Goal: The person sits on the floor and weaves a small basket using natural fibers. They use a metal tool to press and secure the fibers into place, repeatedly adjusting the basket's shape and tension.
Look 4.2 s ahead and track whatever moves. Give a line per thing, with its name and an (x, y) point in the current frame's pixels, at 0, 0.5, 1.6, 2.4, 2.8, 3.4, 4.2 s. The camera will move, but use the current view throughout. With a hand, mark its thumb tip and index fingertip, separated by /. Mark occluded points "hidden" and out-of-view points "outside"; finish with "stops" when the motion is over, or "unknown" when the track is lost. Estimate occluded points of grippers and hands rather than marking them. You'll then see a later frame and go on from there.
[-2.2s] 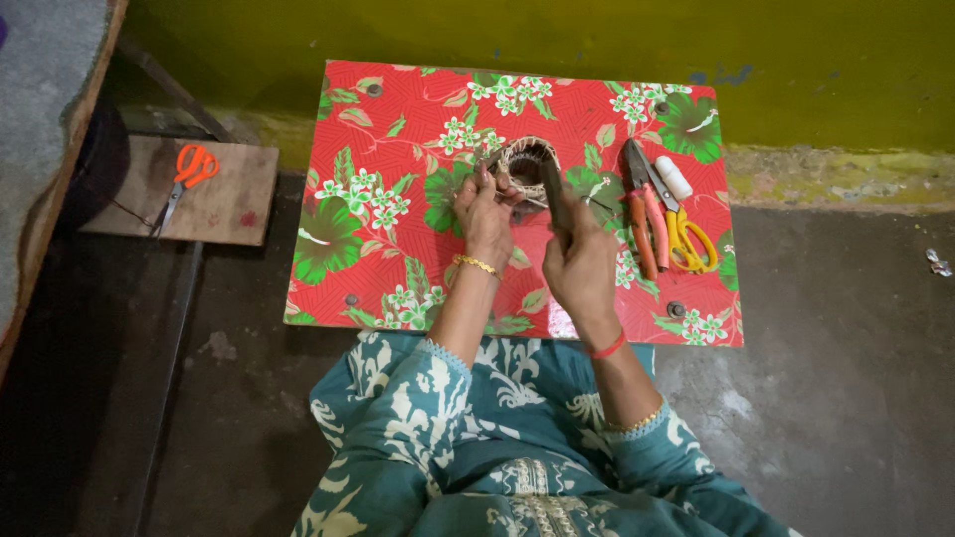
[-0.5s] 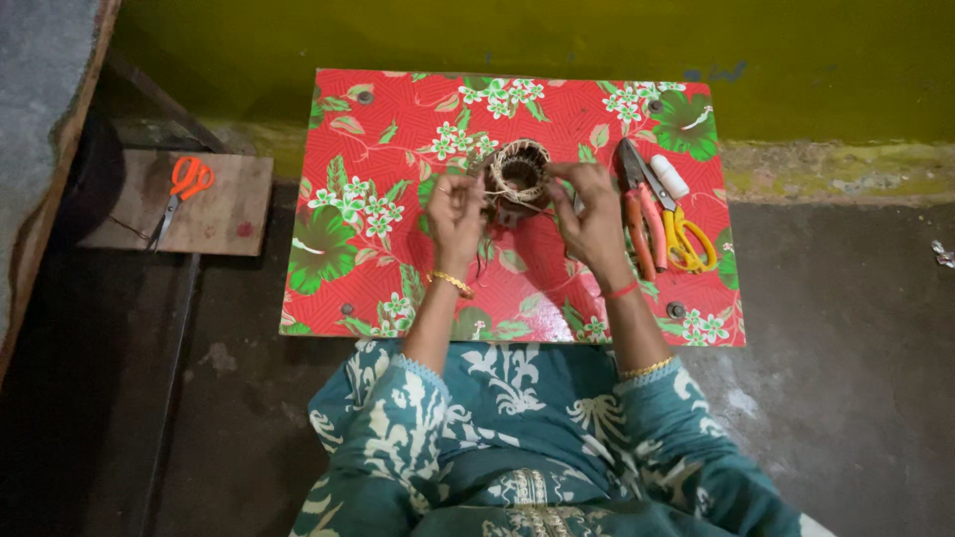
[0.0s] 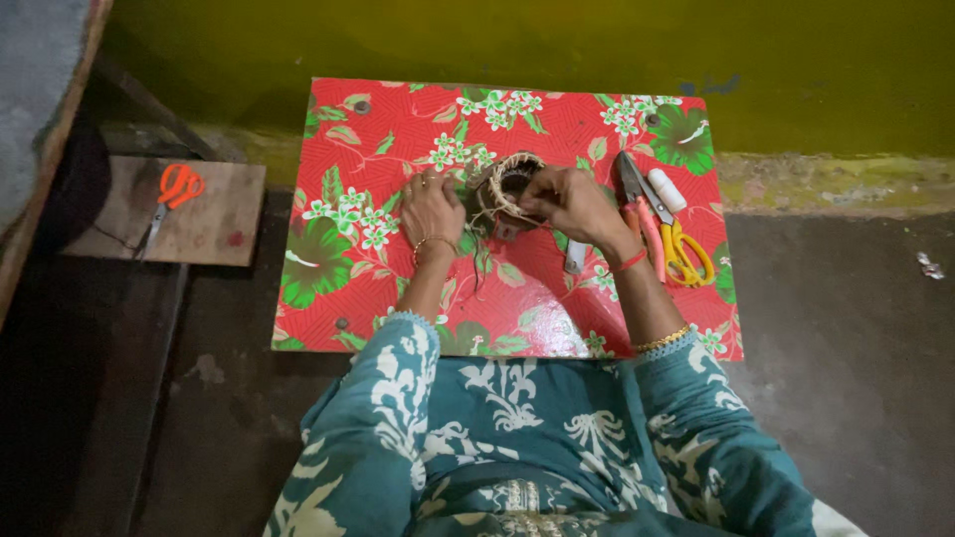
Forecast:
right hand: (531, 207)/(530, 201) (538, 190)/(540, 194) (583, 206)/(582, 199) (569, 205)/(572, 204) (561, 206)/(568, 205) (545, 202)/(549, 201) (547, 205)/(551, 200)

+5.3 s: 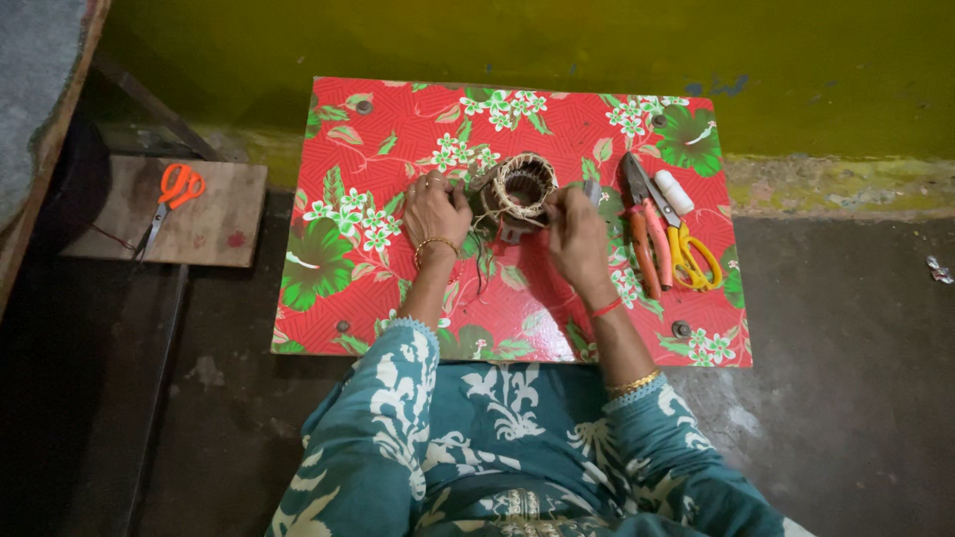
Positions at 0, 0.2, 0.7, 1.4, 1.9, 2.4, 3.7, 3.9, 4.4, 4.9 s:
left hand: (459, 185)/(446, 190) (459, 186)/(445, 190) (458, 185)/(445, 187) (459, 185)/(446, 188) (458, 186)/(445, 188) (458, 187)/(446, 191) (458, 189)/(444, 189) (456, 190)/(444, 192) (458, 187)/(446, 194) (542, 213)/(530, 212)
right hand: (553, 207)/(558, 204) (557, 206)/(559, 202) (563, 205)/(559, 202) (558, 205)/(557, 206) (557, 206)/(555, 201) (550, 208)/(562, 204) (550, 210)/(556, 203) (545, 210)/(558, 204) (577, 200)/(581, 204) (583, 208)/(585, 211)

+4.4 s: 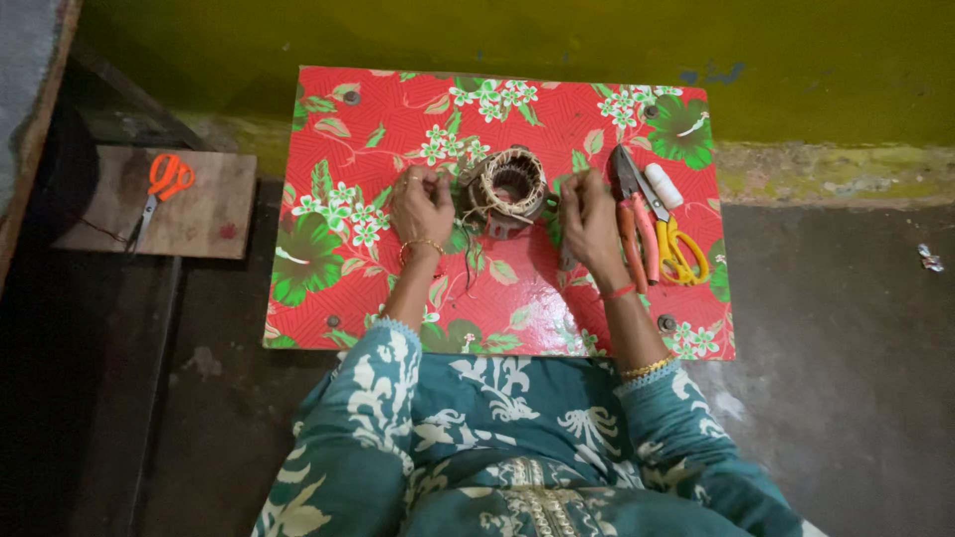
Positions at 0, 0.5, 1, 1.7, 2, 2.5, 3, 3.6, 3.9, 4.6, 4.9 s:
left hand: (446, 175)/(434, 183) (529, 202)/(517, 201) (522, 206)/(516, 202) (519, 201)/(509, 190) (520, 199)/(515, 205) (535, 194)/(524, 195) (528, 194)/(523, 193) (519, 195)/(519, 191) (522, 210)/(521, 203) (500, 177)/(504, 170) (489, 207)/(484, 190)

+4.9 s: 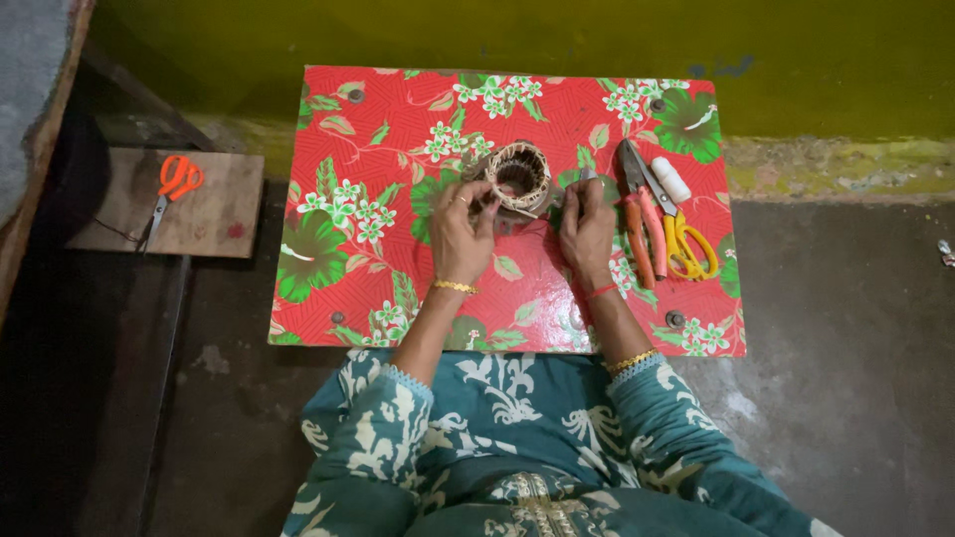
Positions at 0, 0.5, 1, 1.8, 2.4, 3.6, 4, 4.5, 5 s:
flat metal bar tool: (585, 212) (585, 212) (585, 212) (579, 216) (567, 188) (529, 203) stops
left hand: (493, 204)/(488, 187) (512, 215)/(503, 183) (492, 201)/(495, 196) (486, 191)/(494, 197) (471, 187)/(475, 196) (476, 191)/(482, 199) (474, 183)/(486, 188) stops
right hand: (570, 188)/(575, 189) (574, 188)/(581, 187) (565, 202)/(585, 192) (570, 225)/(598, 202) (557, 212)/(562, 213) (530, 218)/(534, 182) (524, 223)/(536, 181) (521, 217)/(536, 174) (520, 214)/(536, 172)

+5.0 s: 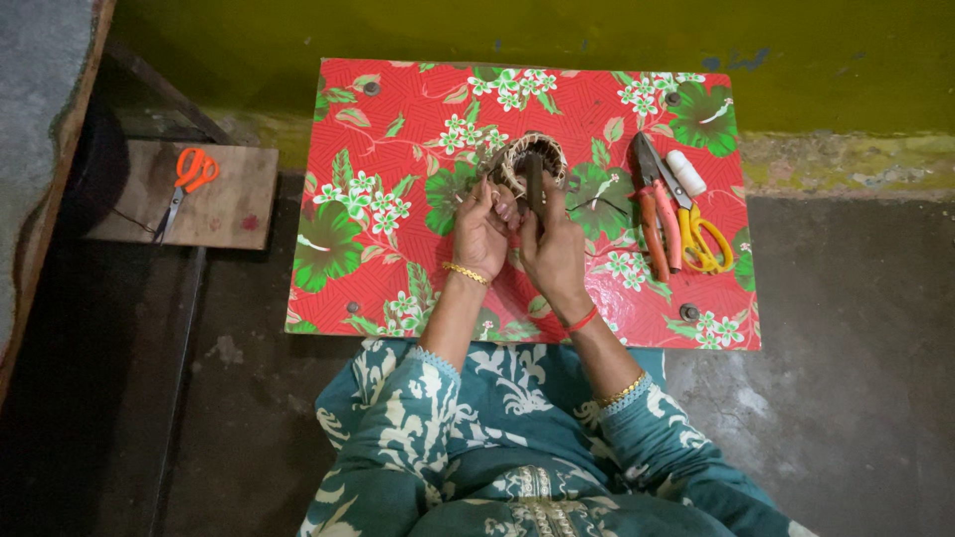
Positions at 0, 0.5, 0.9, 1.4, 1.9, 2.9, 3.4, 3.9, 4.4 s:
flat metal bar tool: (537, 197) (537, 195) (533, 205) (539, 192) (540, 205) (538, 192) (541, 211) (536, 199) (610, 164)
left hand: (482, 181)/(490, 199) (485, 182)/(490, 200) (479, 183)/(487, 199) (483, 182)/(491, 200) (481, 184)/(488, 201) (483, 182)/(490, 200) (480, 183)/(491, 199) (481, 181)/(489, 202) (512, 179)/(506, 191)
right hand: (531, 212)/(548, 171) (530, 209)/(548, 166) (531, 226)/(546, 180) (533, 208)/(549, 165) (535, 225)/(553, 181) (532, 209)/(549, 164) (537, 231)/(551, 192) (530, 216)/(545, 168) (607, 168)/(625, 142)

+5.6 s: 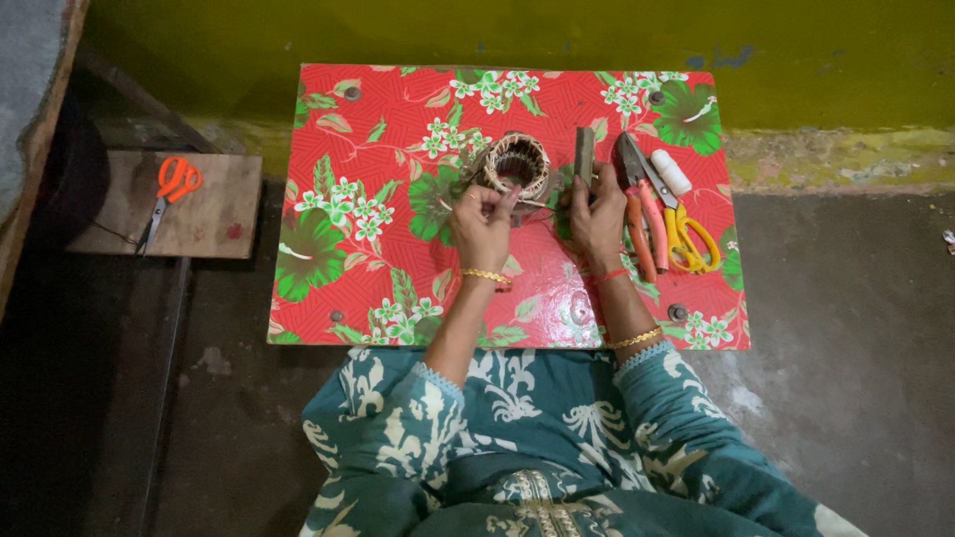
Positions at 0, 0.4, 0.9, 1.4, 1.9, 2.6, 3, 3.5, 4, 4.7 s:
flat metal bar tool: (582, 172) (573, 182) (581, 223) (577, 240) (541, 225) (519, 201) stops
left hand: (515, 190)/(503, 204) (509, 198)/(510, 215) (476, 196)/(489, 187) (467, 186)/(474, 194) (462, 187)/(472, 192) (460, 188)/(470, 197) (458, 189)/(466, 196) stops
right hand: (577, 179)/(584, 169) (579, 198)/(584, 177) (562, 233)/(586, 220) (573, 232)/(590, 222) (531, 215)/(531, 210) (514, 202)/(520, 191) (519, 209)/(523, 198) (520, 201)/(526, 188) (514, 199)/(518, 188) (521, 206)/(527, 195)

